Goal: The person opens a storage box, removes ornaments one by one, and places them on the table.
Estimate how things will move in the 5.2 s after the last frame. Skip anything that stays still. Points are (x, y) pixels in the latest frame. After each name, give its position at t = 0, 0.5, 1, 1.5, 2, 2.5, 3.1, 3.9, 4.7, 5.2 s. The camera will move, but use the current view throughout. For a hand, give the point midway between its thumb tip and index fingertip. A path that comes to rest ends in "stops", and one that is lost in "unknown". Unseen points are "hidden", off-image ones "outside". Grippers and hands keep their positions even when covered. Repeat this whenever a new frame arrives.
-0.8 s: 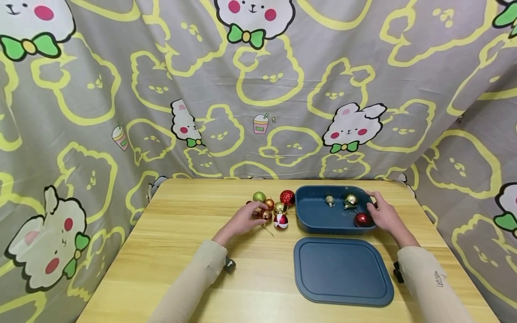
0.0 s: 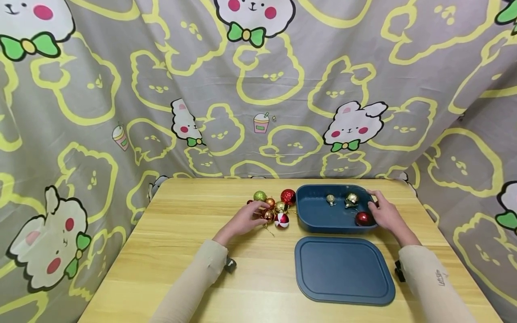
small pale gold ornament: (330, 199) (330, 199) (330, 199) (330, 199) (330, 199) (330, 199) (332, 201) (333, 205) (329, 199) (308, 196)
left hand: (268, 216) (267, 216) (268, 218) (271, 209) (305, 200) (329, 198) (340, 204) (340, 208) (335, 201) (313, 198)

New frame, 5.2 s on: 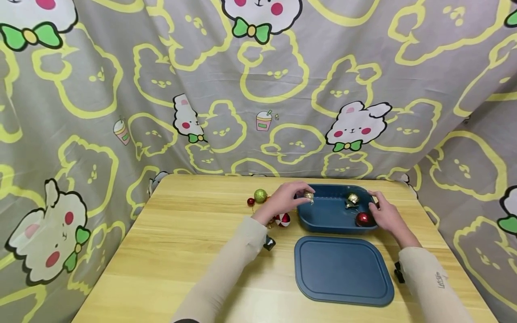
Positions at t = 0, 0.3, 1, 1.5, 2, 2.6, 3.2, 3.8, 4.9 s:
small pale gold ornament: (309, 196) (295, 198) (267, 204) (258, 210) (257, 215) stops
smooth red ball ornament: (363, 219) (363, 219) (363, 219) (363, 219) (363, 219) (363, 219) (363, 219) (363, 219) (349, 217)
left hand: (314, 198) (300, 200) (270, 207) (261, 211) (258, 217) (259, 219) (262, 212) (318, 203) (352, 221)

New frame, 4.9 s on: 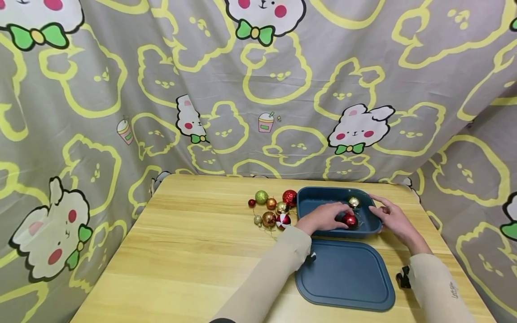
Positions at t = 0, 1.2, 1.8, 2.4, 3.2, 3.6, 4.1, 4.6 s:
smooth red ball ornament: (350, 220) (352, 215) (332, 203) (293, 199) (252, 207) (248, 212) (246, 213) (246, 216)
left hand: (353, 223) (356, 216) (334, 205) (295, 199) (253, 207) (249, 213) (247, 213) (247, 218)

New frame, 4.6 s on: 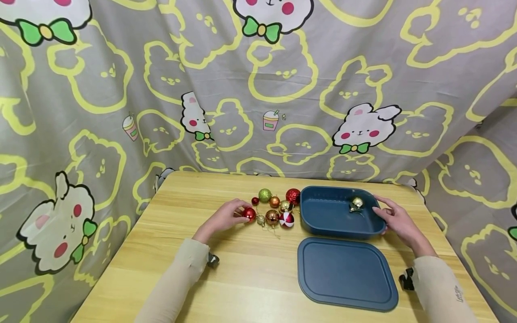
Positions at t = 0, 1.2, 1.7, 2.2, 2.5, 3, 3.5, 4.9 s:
left hand: (250, 216) (250, 206) (270, 199) (298, 195) (317, 194) (354, 201) (363, 206) (365, 215)

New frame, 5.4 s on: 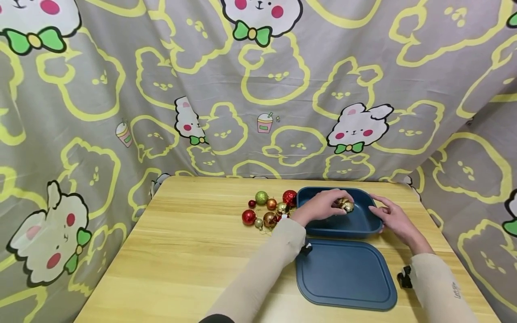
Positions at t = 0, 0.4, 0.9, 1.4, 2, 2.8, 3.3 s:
large shiny gold ball ornament: (347, 205) (321, 196) (277, 192) (244, 199) (236, 210) (235, 215) (234, 216)
left hand: (352, 209) (327, 201) (280, 193) (246, 201) (238, 211) (236, 215) (236, 216)

